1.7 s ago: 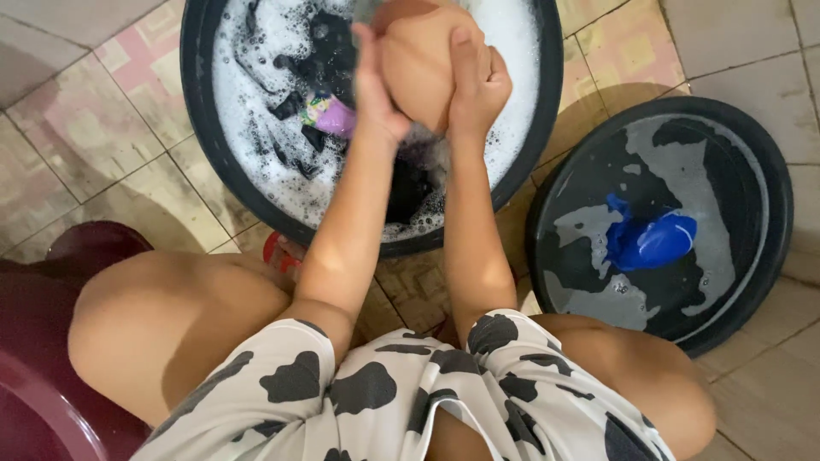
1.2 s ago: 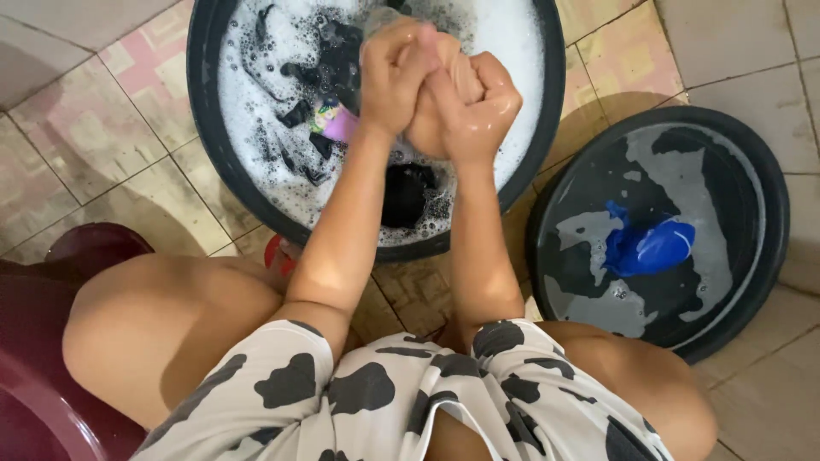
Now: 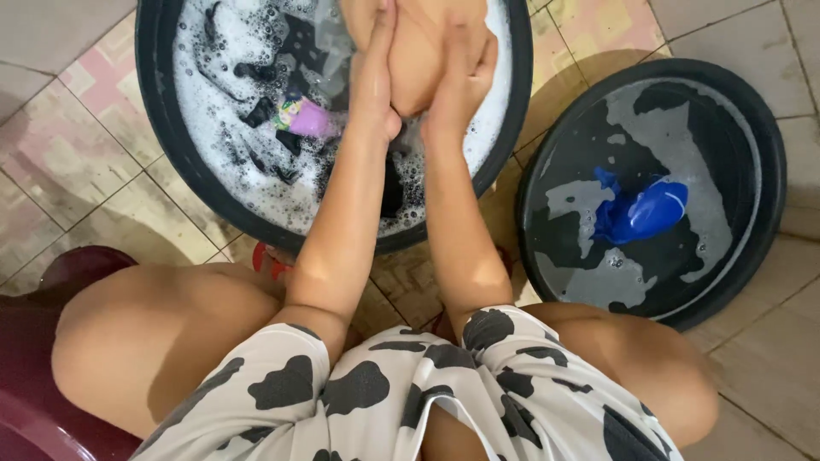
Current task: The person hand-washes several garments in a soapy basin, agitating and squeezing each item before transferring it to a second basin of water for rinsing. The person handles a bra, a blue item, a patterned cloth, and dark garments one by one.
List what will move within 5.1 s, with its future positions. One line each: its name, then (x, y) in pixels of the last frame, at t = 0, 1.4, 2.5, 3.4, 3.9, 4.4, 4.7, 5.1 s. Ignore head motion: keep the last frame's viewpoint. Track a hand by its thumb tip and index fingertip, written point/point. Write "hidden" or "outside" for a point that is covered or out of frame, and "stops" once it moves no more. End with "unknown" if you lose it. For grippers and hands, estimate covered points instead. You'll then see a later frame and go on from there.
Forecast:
beige bra: (418, 49) (705, 172) (637, 200) stops
purple floral patterned bra: (304, 118) (304, 118) (304, 118) (338, 79) (363, 49) (411, 43) (406, 57) (396, 105)
left hand: (379, 12)/(400, 14) (603, 186)/(610, 170) (375, 47)/(374, 46) (312, 96)/(297, 77) (353, 27)/(339, 4) (370, 6)/outside (380, 19)/(376, 5) (386, 77)/(376, 73)
right hand: (467, 24)/(465, 19) (594, 171)/(591, 167) (412, 51)/(413, 47) (333, 126)/(329, 122) (413, 57)/(414, 25) (457, 39)/(442, 21) (443, 51)/(457, 29) (416, 77)/(412, 88)

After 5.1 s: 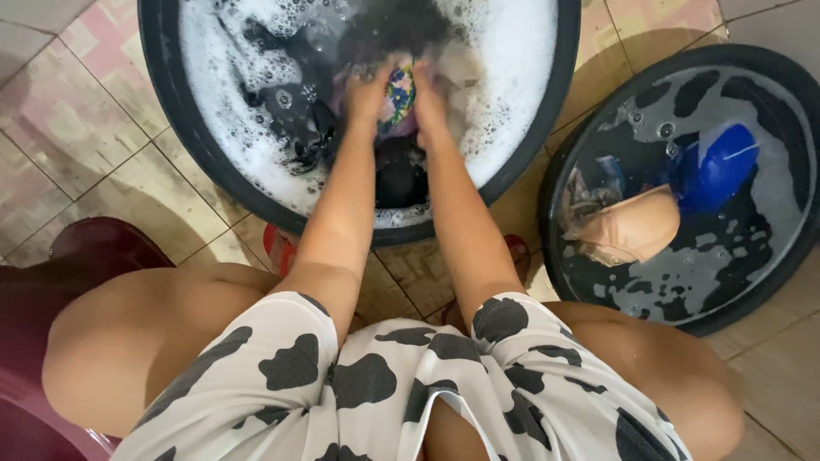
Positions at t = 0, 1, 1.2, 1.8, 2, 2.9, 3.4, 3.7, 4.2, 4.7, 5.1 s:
purple floral patterned bra: (398, 95) hidden hidden hidden hidden hidden hidden hidden hidden (408, 43) (390, 87)
left hand: (390, 65)/(381, 60) (404, 87)/(379, 62) (405, 72)/(379, 82) (407, 78)/(389, 77) (406, 66)/(389, 71) (392, 76)/(379, 77) (405, 76)/(385, 77) (407, 67)/(390, 71) (409, 78)/(383, 62) outside (382, 59)/(379, 49)
right hand: (421, 66)/(418, 77) (409, 78)/(398, 82) (404, 75)/(392, 78) (401, 89)/(403, 75) (413, 68)/(426, 72) (396, 79)/(393, 81) (410, 83)/(397, 87) (414, 68)/(429, 61) (418, 64)/(420, 64) (455, 13)/(444, 8) (389, 68)/(415, 52)

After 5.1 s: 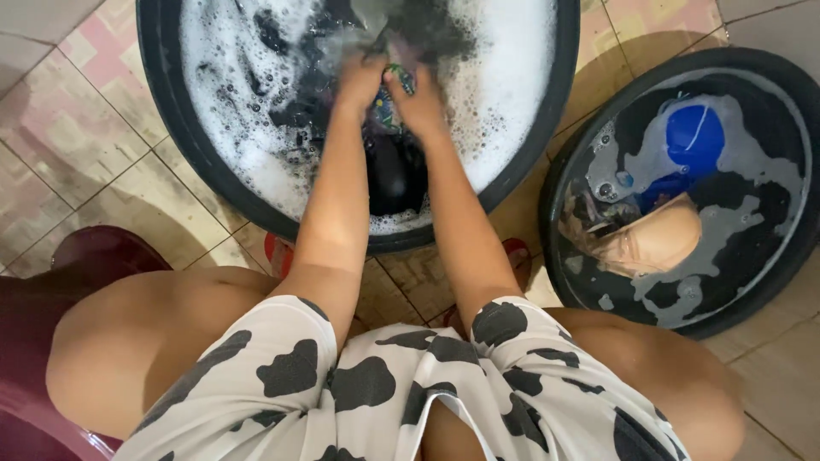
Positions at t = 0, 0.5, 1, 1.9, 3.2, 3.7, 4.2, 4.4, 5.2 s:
purple floral patterned bra: (391, 96) (400, 107) (423, 37) hidden (423, 55) (406, 42) hidden hidden hidden
left hand: (383, 68)/(380, 59) (397, 53)/(392, 45) (442, 20)/(423, 29) (423, 43)/(410, 53) outside/(411, 9) (423, 33)/(409, 39) (407, 77)/(396, 76) (396, 44)/(388, 50) (403, 79)/(381, 68)
right hand: (389, 77)/(415, 61) (414, 64)/(415, 61) (452, 33)/(417, 53) (434, 50)/(418, 65) (464, 26)/(450, 20) (439, 37)/(421, 72) (413, 87)/(397, 93) (413, 60)/(419, 59) (402, 92)/(390, 98)

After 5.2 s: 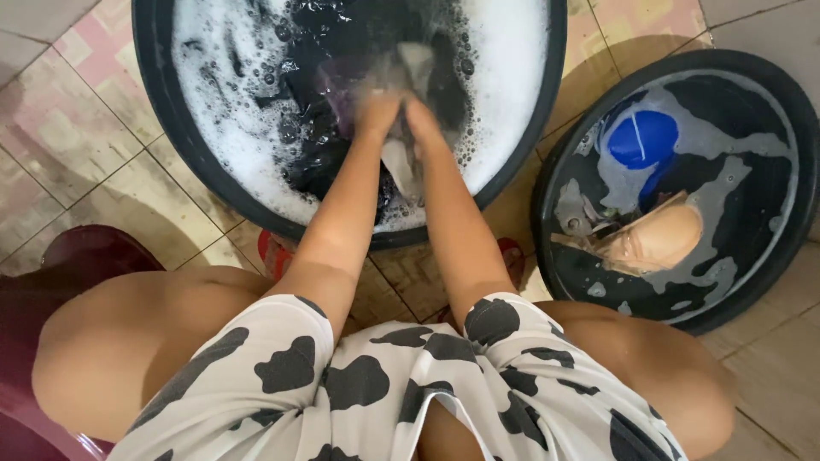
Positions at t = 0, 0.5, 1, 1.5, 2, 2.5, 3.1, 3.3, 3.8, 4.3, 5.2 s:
purple floral patterned bra: hidden (413, 52) (424, 33) (444, 51) (674, 141) (664, 196) stops
black bra: (386, 190) (386, 190) (386, 190) (386, 190) (386, 190) (386, 190) (365, 171) (363, 123) (393, 139) (396, 139) (413, 91)
left hand: (402, 76)/(380, 64) outside (432, 16)/(411, 41) (415, 0)/(419, 5) (477, 74)/(477, 76) (385, 148)/(371, 138) (375, 158)/(380, 117) (389, 101)/(385, 63) (392, 117)/(380, 69) (390, 96)/(373, 73) (365, 32)/(361, 25)
right hand: (401, 89)/(388, 95) (445, 22)/(439, 12) (444, 28)/(421, 58) (479, 30)/(456, 25) (644, 164)/(640, 124) (463, 72)/(465, 75) (371, 177)/(380, 157) (394, 125)/(391, 94) (390, 125)/(425, 98) (411, 90)/(430, 91) (462, 58)/(443, 45)

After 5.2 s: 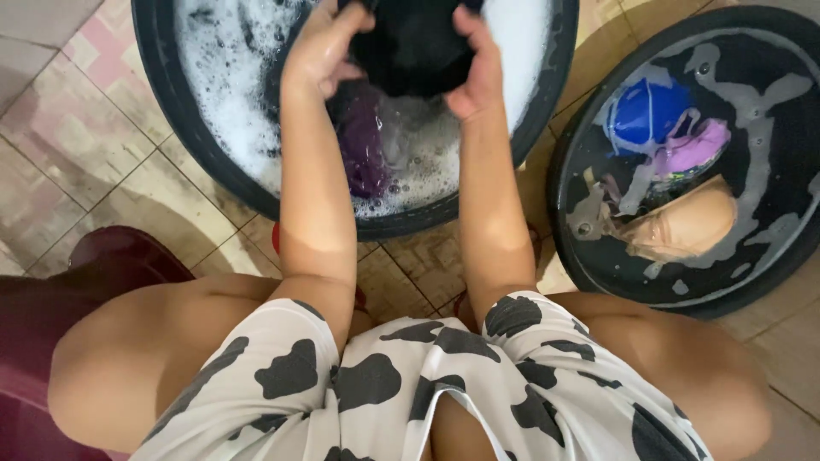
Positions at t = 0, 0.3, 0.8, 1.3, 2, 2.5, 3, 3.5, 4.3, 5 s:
black bra: (413, 45) (399, 71) (399, 66) (398, 61) (393, 94) (390, 110) (386, 81) (394, 114) outside outside
left hand: (359, 1)/outside (403, 53)/(365, 34) (388, 84)/(376, 75) (397, 40)/(385, 67) (408, 78)/(390, 77) (386, 77)/(386, 77) (398, 73)/(380, 67) (419, 72)/(399, 71) outside outside/(408, 4)
right hand: (464, 18)/(443, 7) (419, 63)/(434, 49) (403, 74)/(412, 71) (404, 38)/(419, 65) (404, 62)/(397, 81) (393, 70)/(399, 75) (418, 75)/(432, 45) (423, 64)/(432, 70) outside outside

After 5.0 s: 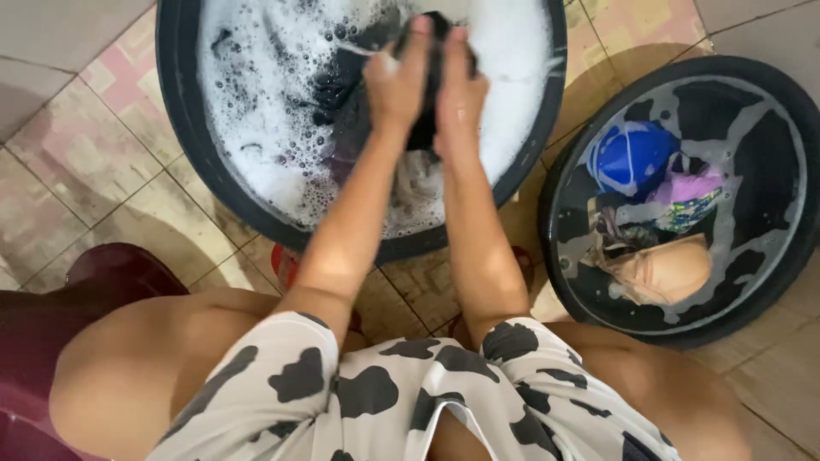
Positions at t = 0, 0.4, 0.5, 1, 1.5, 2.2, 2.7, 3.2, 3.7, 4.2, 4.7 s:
black bra: (430, 77) (414, 127) (412, 136) (405, 76) (466, 63) (455, 53) (425, 82) hidden hidden hidden hidden
left hand: (421, 29)/(420, 44) (409, 83)/(397, 92) (412, 92)/(396, 100) (367, 36)/(414, 46) (451, 11)/(461, 14) (424, 28)/(433, 49) (419, 57)/(398, 61) (389, 92)/(379, 106) (398, 104)/(404, 122) (390, 93)/(399, 107) (396, 100)/(400, 111)
right hand: (459, 32)/(442, 40) (409, 100)/(428, 101) (410, 108)/(437, 108) (430, 40)/(422, 42) (523, 17)/(459, 13) (437, 41)/(438, 49) (436, 55)/(462, 64) (386, 107)/(399, 112) (381, 112)/(389, 117) (389, 112)/(394, 116) (404, 106)/(405, 112)

